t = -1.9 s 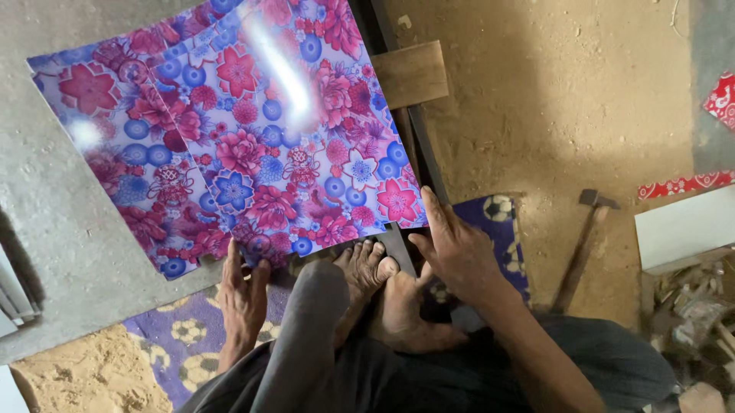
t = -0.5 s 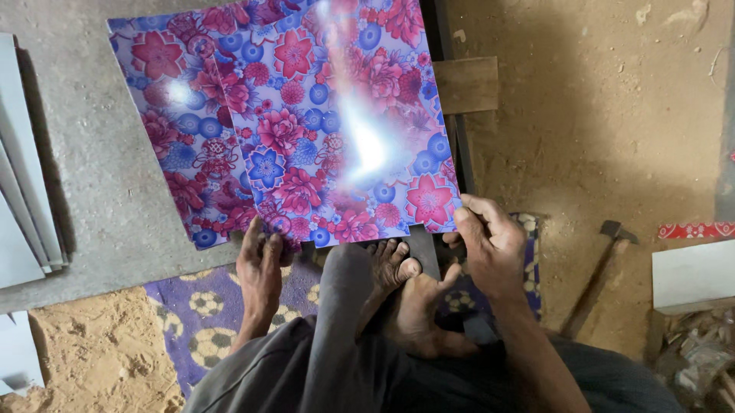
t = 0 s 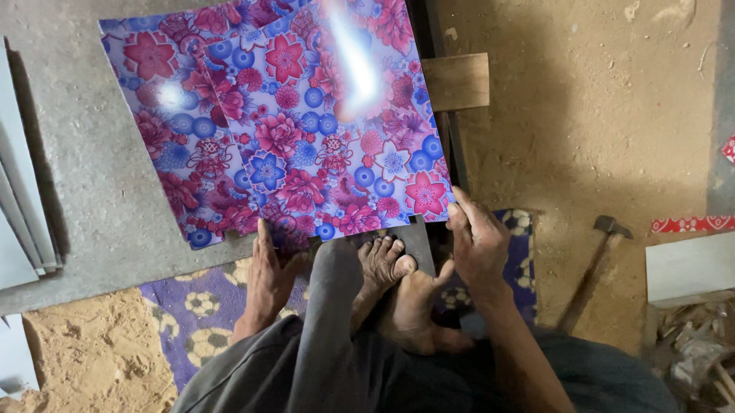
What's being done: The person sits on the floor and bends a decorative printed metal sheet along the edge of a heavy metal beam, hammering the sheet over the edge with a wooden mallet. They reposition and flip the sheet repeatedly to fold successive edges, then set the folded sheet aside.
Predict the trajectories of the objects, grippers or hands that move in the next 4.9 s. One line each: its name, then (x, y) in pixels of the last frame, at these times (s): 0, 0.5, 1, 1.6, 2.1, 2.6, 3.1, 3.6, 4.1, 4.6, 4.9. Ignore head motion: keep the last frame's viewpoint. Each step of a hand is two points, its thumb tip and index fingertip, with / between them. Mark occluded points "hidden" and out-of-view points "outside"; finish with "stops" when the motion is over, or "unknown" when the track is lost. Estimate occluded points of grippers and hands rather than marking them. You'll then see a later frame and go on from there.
purple floral printed metal sheet: (323, 120) (304, 119) (305, 127) (303, 131) (299, 129) (305, 127) (301, 129) (299, 125) (301, 125) (304, 124) (308, 122)
wooden mallet: (448, 85) (448, 85) (448, 85) (448, 85) (478, 104) (495, 208) (492, 201) (619, 371) (537, 245) (602, 237) (484, 255)
left hand: (300, 254)/(256, 219) (251, 248)/(239, 229) (263, 218)/(247, 196) (409, 184)/(414, 163) (404, 189)/(412, 166) (400, 184)/(412, 157) (397, 181)/(404, 158) (401, 179)/(408, 153) stops
right hand: (452, 207)/(455, 190) (429, 210)/(430, 201) (425, 215)/(428, 207) (442, 210)/(445, 204) (472, 215)/(477, 206) (495, 302)/(481, 316) (495, 297)/(478, 312) (553, 372)/(519, 357) (522, 318)/(517, 301) (542, 327)/(529, 322) (496, 327)/(494, 318)

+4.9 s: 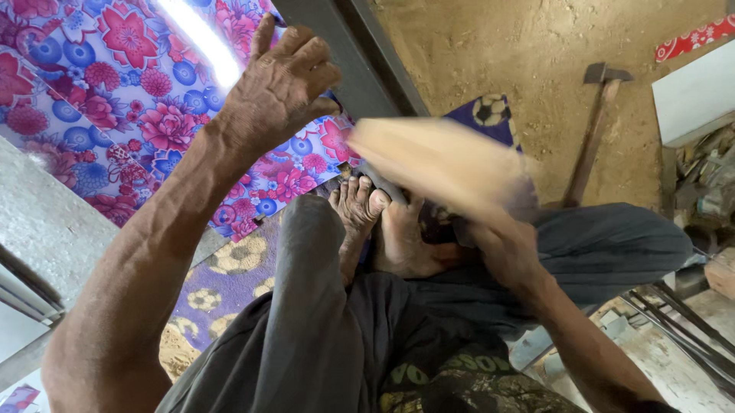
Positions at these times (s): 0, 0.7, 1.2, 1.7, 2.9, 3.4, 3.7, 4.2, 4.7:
purple floral printed metal sheet: (195, 92) (199, 92) (196, 85) (210, 106) (213, 118) (213, 114) (205, 110) (234, 110) (231, 116)
wooden mallet: (446, 170) (642, 68) (441, 132) (428, 100) (411, 95) (413, 62) (675, 38) outside outside
left hand: (335, 114)/(333, 79) (338, 122)/(334, 75) (339, 118)/(334, 68) (357, 139)/(353, 93) (361, 150)/(355, 108) (364, 148)/(360, 107) (364, 146)/(359, 111) outside outside
right hand: (488, 234)/(486, 225) (550, 205)/(519, 222) (492, 223)/(484, 224) (484, 192)/(490, 208) (460, 209)/(473, 211) (469, 185)/(472, 203) (440, 148)/(434, 149) (428, 69)/(414, 96) (387, 32)/(385, 70)

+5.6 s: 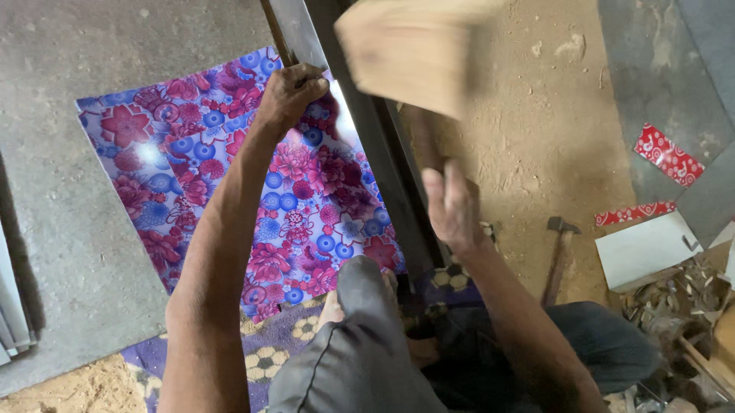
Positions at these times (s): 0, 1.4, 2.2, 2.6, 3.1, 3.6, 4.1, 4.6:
wooden mallet: (411, 55) (596, 50) (492, 29) (480, 42) (395, 108) (466, 79) (501, 236) (472, 212)
left hand: (326, 83)/(328, 79) (333, 92)/(322, 76) (332, 93)/(323, 73) (331, 92)/(314, 64) (355, 173)/(327, 104) (360, 183)/(331, 113) stops
right hand: (427, 166)/(431, 165) (492, 178)/(468, 176) (459, 126)/(436, 148) (457, 153)/(440, 174) (423, 209)/(428, 210) (459, 208)/(453, 208) (468, 261)/(466, 261) (488, 304)/(485, 292)

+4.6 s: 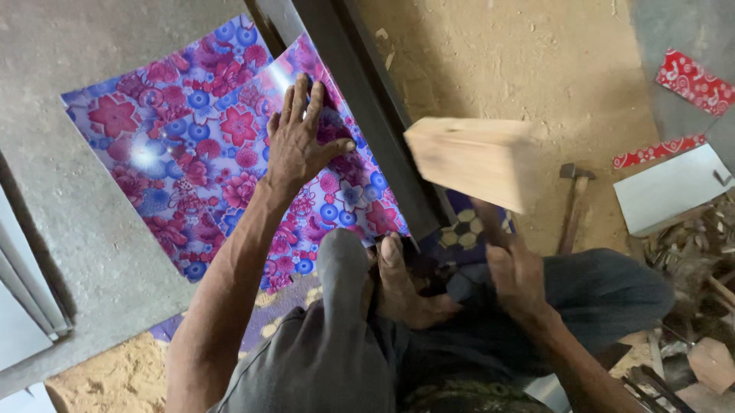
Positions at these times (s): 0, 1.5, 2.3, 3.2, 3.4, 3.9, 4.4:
wooden mallet: (473, 164) (569, 39) (438, 177) (559, 155) (580, 155) (655, 115) (428, 111)
left hand: (355, 149)/(317, 81) (364, 162)/(327, 89) (361, 167)/(326, 94) (367, 177)/(326, 97) stops
right hand: (496, 257)/(493, 245) (487, 168)/(473, 177) (488, 245)/(481, 250) (524, 253)/(500, 263) (515, 242)/(487, 254) (567, 220)/(524, 220) (464, 193)/(455, 213)

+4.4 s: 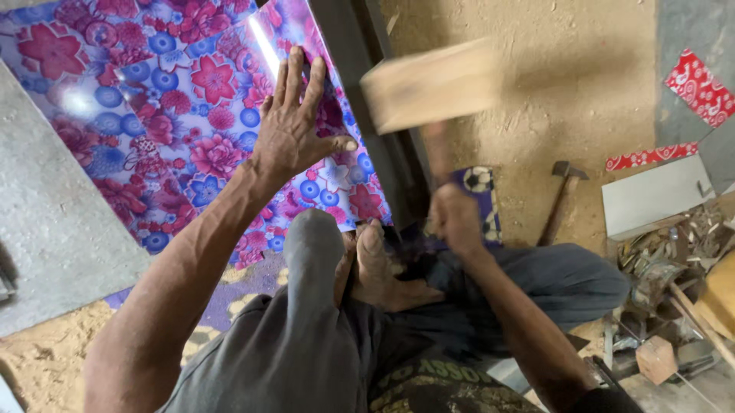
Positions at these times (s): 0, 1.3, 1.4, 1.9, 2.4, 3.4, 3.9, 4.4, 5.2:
purple floral printed metal sheet: (264, 133) (264, 135) (265, 136) (264, 136) (264, 136) (284, 141) (183, 107) (148, 16) (261, 115)
wooden mallet: (431, 88) outside outside outside outside (410, 88) (397, 93) stops
left hand: (352, 154)/(316, 55) (356, 153)/(321, 58) (356, 154)/(321, 58) (350, 128)/(319, 53) (348, 115)/(307, 15) (374, 163)/(386, 137) (280, 146)/(258, 106) outside (160, 120)/(129, 110)
right hand: (458, 185)/(445, 204) (443, 126)/(429, 142) (460, 108)/(437, 133) (488, 127)/(457, 143) (419, 86)/(420, 120) (411, 165)/(420, 169) (417, 186)/(420, 170) (396, 132)/(384, 123) (389, 176)/(389, 167)

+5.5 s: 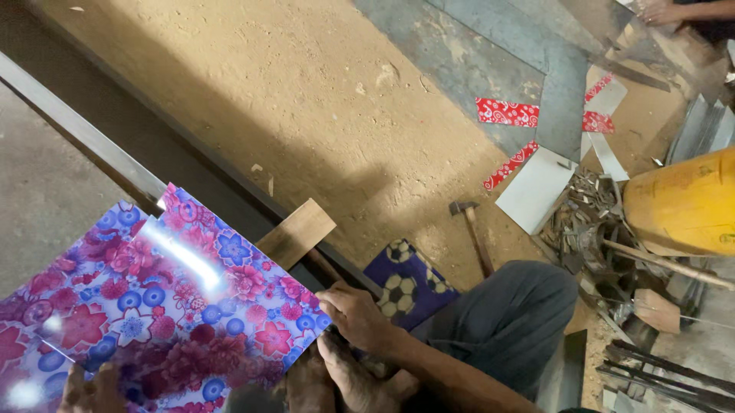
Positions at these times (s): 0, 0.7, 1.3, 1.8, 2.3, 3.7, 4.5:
wooden mallet: (295, 236) (295, 236) (295, 236) (295, 236) (312, 241) (410, 250) (384, 246)
left hand: (113, 344)/(72, 349) (127, 359)/(96, 338) (291, 295)/(289, 270) (294, 299)/(291, 270) (295, 302)/(288, 272) stops
right hand: (322, 304)/(318, 297) (323, 299)/(321, 292) (320, 306)/(322, 299) (322, 310)/(325, 302) (358, 310)/(355, 283) (436, 327)/(432, 328) (439, 319)/(442, 324)

